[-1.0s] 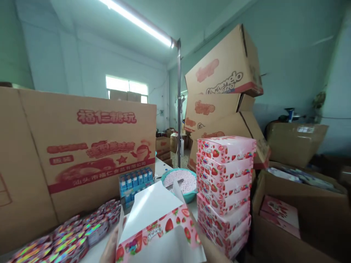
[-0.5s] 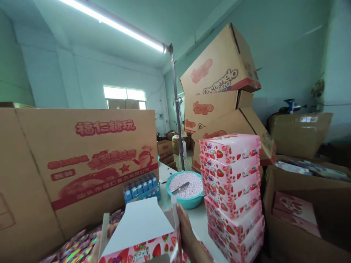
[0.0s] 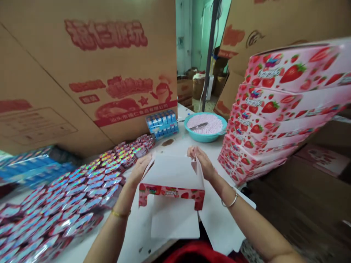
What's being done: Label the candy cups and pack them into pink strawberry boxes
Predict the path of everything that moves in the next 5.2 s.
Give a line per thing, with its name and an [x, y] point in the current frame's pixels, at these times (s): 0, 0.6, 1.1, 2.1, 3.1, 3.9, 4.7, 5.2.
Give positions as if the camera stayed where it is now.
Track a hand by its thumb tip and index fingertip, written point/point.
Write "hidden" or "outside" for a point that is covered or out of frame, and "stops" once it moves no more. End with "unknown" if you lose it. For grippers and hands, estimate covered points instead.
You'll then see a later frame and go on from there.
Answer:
pink strawberry box: [172, 183] [178, 195] [179, 194] [181, 198] [181, 168] [181, 162] [177, 156] [177, 156]
bunch of foil-topped candy cups: hidden [143, 146] [143, 146] [143, 146] [145, 143] [173, 161] [184, 159] [186, 160]
bunch of foil-topped candy cups: hidden hidden hidden hidden hidden [114, 154] [121, 157] [153, 161]
right hand: [195, 148]/[193, 159] [180, 192]/[182, 164] [194, 211]/[192, 177] [192, 192]/[204, 167] [197, 156]/[195, 158] [195, 170]/[196, 158] [186, 160]/[187, 154] [191, 159]/[185, 153]

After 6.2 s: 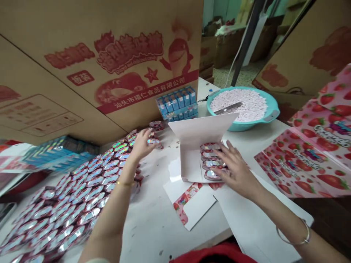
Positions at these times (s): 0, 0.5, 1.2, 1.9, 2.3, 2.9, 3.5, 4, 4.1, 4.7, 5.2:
pink strawberry box: [202, 153] [202, 153] [202, 153] [202, 153] [202, 153] [202, 153] [203, 155] [201, 154] [201, 153] [203, 169] [205, 160]
bunch of foil-topped candy cups: [152, 142] [154, 144] [191, 152] [192, 150] [192, 150] [192, 150] [192, 150] [192, 150] [192, 150] hidden hidden
bunch of foil-topped candy cups: [156, 126] [156, 126] [156, 126] [156, 128] [153, 142] [195, 167] [194, 167] [194, 167] [194, 167] hidden hidden
left hand: [159, 142]/[154, 130] [160, 147]/[153, 135] [192, 154]/[189, 139] [161, 133]/[157, 119] [164, 148]/[150, 133] [198, 177]/[201, 155] [189, 167]/[183, 150] [185, 148]/[183, 142] [187, 150]/[182, 141] [179, 150]/[191, 149] [207, 181]/[206, 157]
right hand: [213, 168]/[212, 148] [198, 173]/[197, 155] [200, 172]/[202, 153] [199, 173]/[199, 151] [206, 173]/[203, 158] [207, 175]/[208, 158] [220, 172]/[234, 147] [208, 183]/[217, 151] [208, 182]/[216, 152] [236, 152]/[227, 143] [214, 178]/[211, 156]

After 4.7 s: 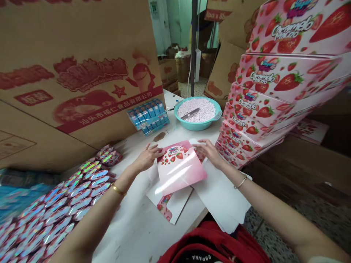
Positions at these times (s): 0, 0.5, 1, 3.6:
pink strawberry box: [178, 167] [178, 159] [181, 160] hidden
left hand: [155, 155]/[166, 153] [183, 177]/[179, 156] [177, 166]/[174, 150] unknown
right hand: [196, 146]/[191, 140] [188, 172]/[182, 154] [198, 168]/[200, 145] unknown

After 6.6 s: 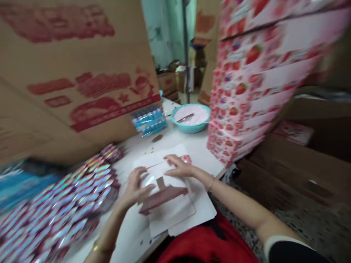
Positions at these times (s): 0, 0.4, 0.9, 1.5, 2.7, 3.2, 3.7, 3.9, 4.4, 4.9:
pink strawberry box: [162, 191] [161, 196] [154, 192] [150, 196] [139, 185] [150, 169] [151, 169] [150, 165] stops
bunch of foil-topped candy cups: hidden [102, 201] [102, 201] [102, 201] [102, 199] [163, 161] stops
bunch of foil-topped candy cups: hidden hidden hidden hidden hidden [80, 227] [80, 227] [82, 227] [167, 169] [163, 173]
left hand: [154, 183]/[147, 169] [156, 193]/[144, 171] [152, 194]/[131, 178] [154, 196]/[127, 183] [107, 202]/[97, 193] [166, 167]/[159, 156] [92, 234]/[86, 206] [96, 232]/[90, 211] [172, 179]/[165, 164] [136, 182]/[129, 169]
right hand: [162, 174]/[163, 165] [166, 186]/[160, 162] [169, 181]/[175, 159] [168, 181]/[175, 162] [164, 163]/[163, 165] [177, 169]/[175, 166] [171, 169]/[175, 166] [170, 160]/[177, 152] [173, 157]/[170, 151] [174, 160]/[177, 149]

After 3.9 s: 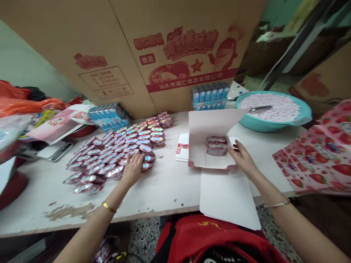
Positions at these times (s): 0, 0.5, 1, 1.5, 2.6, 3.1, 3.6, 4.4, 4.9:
bunch of foil-topped candy cups: [144, 161] [223, 153] [218, 155] stops
bunch of foil-topped candy cups: hidden [150, 147] [150, 147] [151, 148] [205, 136] [208, 136] stops
bunch of foil-topped candy cups: hidden hidden hidden [158, 137] [158, 137] hidden hidden [198, 151] [200, 151]
left hand: [150, 168]/[148, 153] [224, 164]/[220, 146] [189, 150]/[185, 135] [157, 153]/[150, 142] [202, 145]/[202, 132] unknown
right hand: [228, 145]/[234, 140] [234, 144]/[227, 136] [236, 147]/[239, 137] [199, 158]/[200, 143] [203, 156]/[208, 146] [197, 152]/[195, 140] [210, 157]/[210, 144] stops

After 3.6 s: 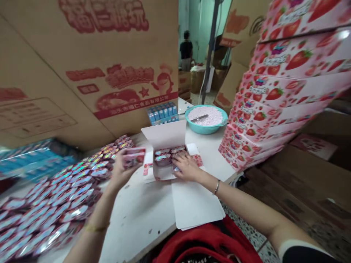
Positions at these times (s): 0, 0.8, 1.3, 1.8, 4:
pink strawberry box: [169, 155] [169, 155] [169, 155] [169, 158] [118, 208]
bunch of foil-topped candy cups: hidden [165, 168] [166, 168] [162, 175] hidden
right hand: [174, 171]/[172, 158] [176, 171]/[175, 159] [176, 171]/[174, 159] [184, 161]/[183, 148] [142, 191]/[138, 187]

